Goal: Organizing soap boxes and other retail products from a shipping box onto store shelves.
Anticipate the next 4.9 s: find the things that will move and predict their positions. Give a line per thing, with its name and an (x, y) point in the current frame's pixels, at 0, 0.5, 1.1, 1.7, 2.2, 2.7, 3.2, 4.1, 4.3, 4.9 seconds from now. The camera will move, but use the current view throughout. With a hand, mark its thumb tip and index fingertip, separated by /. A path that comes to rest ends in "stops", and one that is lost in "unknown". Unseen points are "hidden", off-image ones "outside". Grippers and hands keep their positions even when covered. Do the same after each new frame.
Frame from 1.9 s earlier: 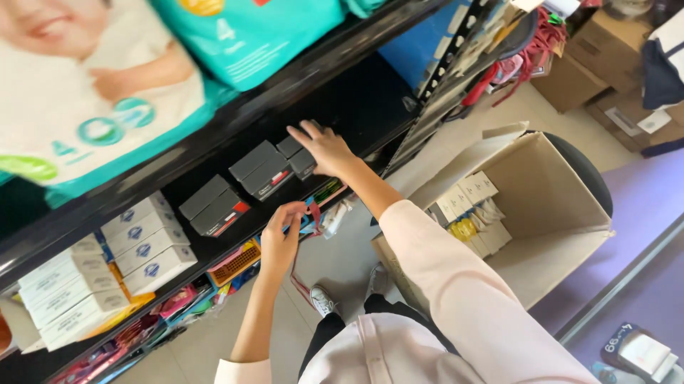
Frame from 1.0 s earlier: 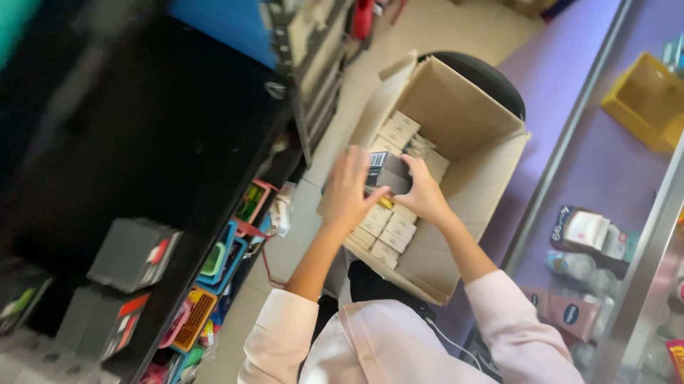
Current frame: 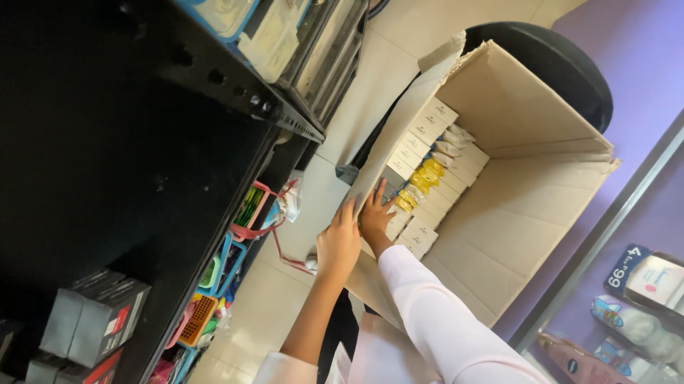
pair of gray soap boxes with red labels: (96, 317) (96, 317) (96, 317) (187, 329) (400, 228) (378, 206) (375, 202) stops
gray Dove box with red label: (91, 372) (91, 372) (91, 372) (91, 372) (91, 372) (91, 372) (91, 372) (91, 372) (89, 364) (167, 229)
gray Dove box with red label: (46, 370) (46, 370) (46, 370) (46, 370) (46, 370) (46, 370) (46, 370) (46, 370) (48, 365) (136, 223)
left hand: (355, 223)/(352, 200) (356, 224)/(351, 208) (187, 363)/(186, 352) (200, 381)/(139, 375) (355, 226)/(348, 211) (354, 233)/(348, 216) (348, 233)/(342, 217) outside/(113, 383) outside (156, 282)/(80, 268)
right hand: (362, 210)/(372, 185) (374, 207)/(390, 187) (128, 339)/(12, 356) (211, 361)/(156, 320) (396, 250)/(412, 214) (354, 229)/(361, 212) (347, 229)/(349, 208) (166, 353)/(138, 343) outside (174, 267)/(112, 268)

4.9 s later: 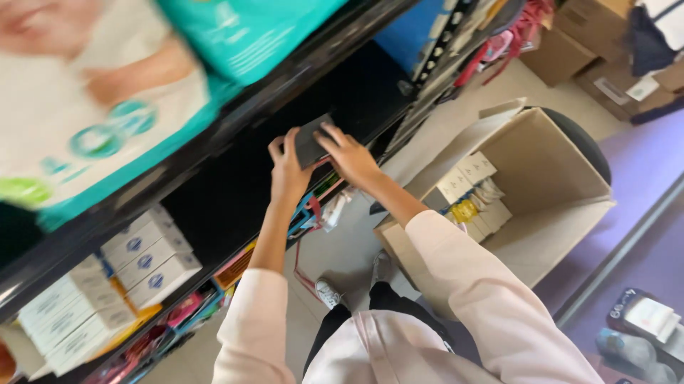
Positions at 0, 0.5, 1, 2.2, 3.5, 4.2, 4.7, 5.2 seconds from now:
gray Dove box with red label: (316, 148) (437, 144) (413, 244) (401, 243) (405, 236) hidden hidden (407, 249)
gray Dove box with red label: (309, 132) (337, 111) stops
left hand: (313, 166)/(296, 129) (390, 156)/(387, 128) (425, 202)/(432, 180) (430, 197)/(434, 179) (437, 189)/(436, 175) (441, 182)/(440, 172) stops
right hand: (333, 158)/(314, 135) (448, 161)/(461, 138) (424, 245)/(424, 233) (399, 249)/(406, 233) (404, 234)/(406, 221) (398, 237)/(404, 222) (406, 221)/(410, 212) (403, 224)/(397, 225)

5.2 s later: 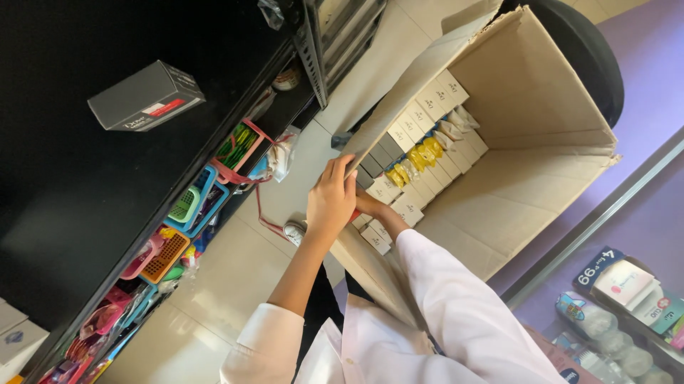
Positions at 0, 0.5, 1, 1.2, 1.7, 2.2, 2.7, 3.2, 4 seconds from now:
gray Dove box with red label: (355, 212) hidden hidden hidden (366, 225) (357, 221) hidden hidden hidden
right hand: (339, 194)/(337, 189) (337, 215)/(339, 203) (330, 203)/(336, 189) (343, 197)/(347, 179) (358, 220)/(355, 211) (345, 213)/(356, 207) (343, 215)/(343, 198) (334, 201)/(339, 188) (321, 196)/(327, 183)

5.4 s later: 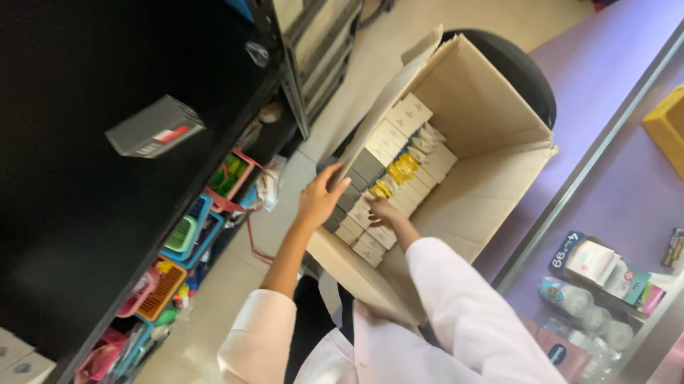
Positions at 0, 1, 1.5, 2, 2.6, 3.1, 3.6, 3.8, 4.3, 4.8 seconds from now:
gray Dove box with red label: (155, 127) (155, 127) (155, 127) (104, 178) (170, 224) (168, 176) (152, 85) (159, 81) (168, 77) (180, 74)
gray Dove box with green label: hidden outside outside outside outside outside (83, 203) (75, 214) (59, 240) (59, 240)
gray Dove box with green label: hidden hidden hidden hidden hidden outside (44, 195) (34, 200) (16, 230) (16, 230)
left hand: (348, 180)/(341, 164) (311, 211)/(308, 194) (64, 307)/(60, 292) outside outside (1, 265)/outside (105, 216)/(28, 183) (107, 220)/(9, 190) outside outside
right hand: (365, 208)/(366, 204) (345, 193)/(356, 196) (164, 140)/(135, 86) (88, 210)/(75, 176) (145, 263)/(159, 230) (148, 203)/(163, 172) (138, 102)/(138, 65) (144, 107)/(153, 63) (151, 114)/(173, 79) (164, 114)/(186, 84)

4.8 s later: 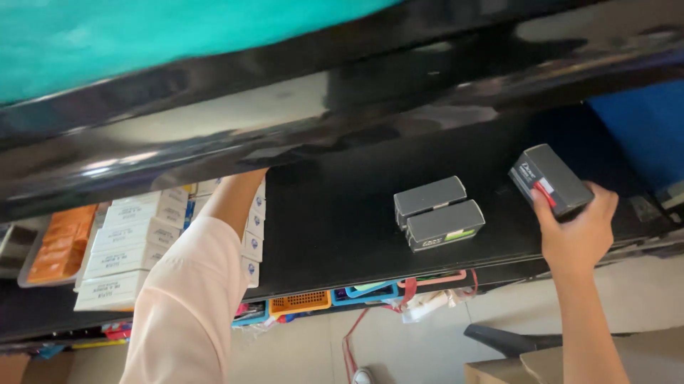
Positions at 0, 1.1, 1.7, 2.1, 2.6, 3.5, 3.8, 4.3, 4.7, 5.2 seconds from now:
gray Dove box with red label: (550, 182) (549, 174) (559, 169) (548, 165) (518, 174) (553, 291) outside outside outside outside
gray Dove box with green label: hidden hidden (303, 97) (306, 104) (361, 180) (433, 206) (439, 208) (654, 308) outside outside
gray Dove box with green label: hidden hidden (300, 72) (305, 82) (359, 159) (417, 179) (416, 193) stops
left hand: (322, 156)/(312, 153) (361, 199)/(345, 140) (295, 104)/(286, 65) (305, 116)/(290, 80) (353, 198)/(345, 150) (421, 255)/(432, 202) (434, 214)/(447, 190) (620, 323)/(674, 284) outside outside
right hand: (535, 198)/(579, 192) (532, 190)/(583, 178) (540, 187)/(583, 185) (532, 181)/(578, 173) (513, 191)/(550, 180) (582, 325)/(587, 299) outside outside outside outside

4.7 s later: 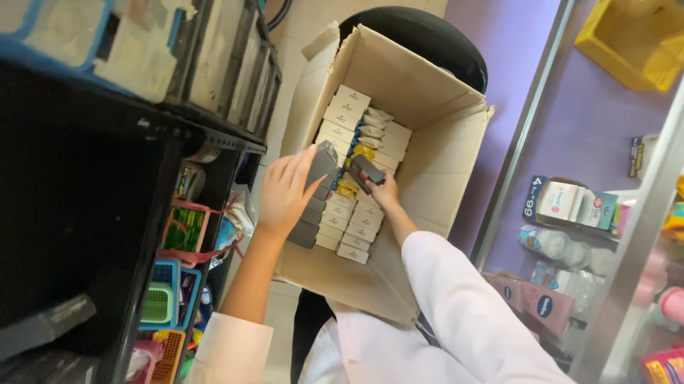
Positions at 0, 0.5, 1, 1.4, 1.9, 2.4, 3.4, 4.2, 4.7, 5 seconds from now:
gray Dove box with red label: (366, 173) (390, 119) (389, 110) stops
gray Dove box with green label: (320, 167) (314, 158) (347, 148) (367, 135) (386, 119) (384, 122) (381, 116) stops
gray Dove box with green label: (45, 325) (45, 325) (45, 325) (45, 325) (45, 325) (45, 325) (45, 325) (45, 325) (48, 323) (96, 302)
left hand: (320, 178)/(312, 147) (322, 159)/(302, 137) (340, 165)/(338, 132) (369, 146)/(364, 113) (325, 127)/(311, 93) (319, 137)/(314, 112) (323, 137)/(307, 117) outside outside outside
right hand: (366, 182)/(377, 171) (396, 134)/(409, 121) (394, 121)/(405, 117) (377, 146)/(371, 117) (385, 130)/(403, 117) (383, 126)/(398, 121) (363, 143)/(364, 138) (102, 345)/(75, 324) (72, 334)/(44, 312) (100, 308)/(96, 279)

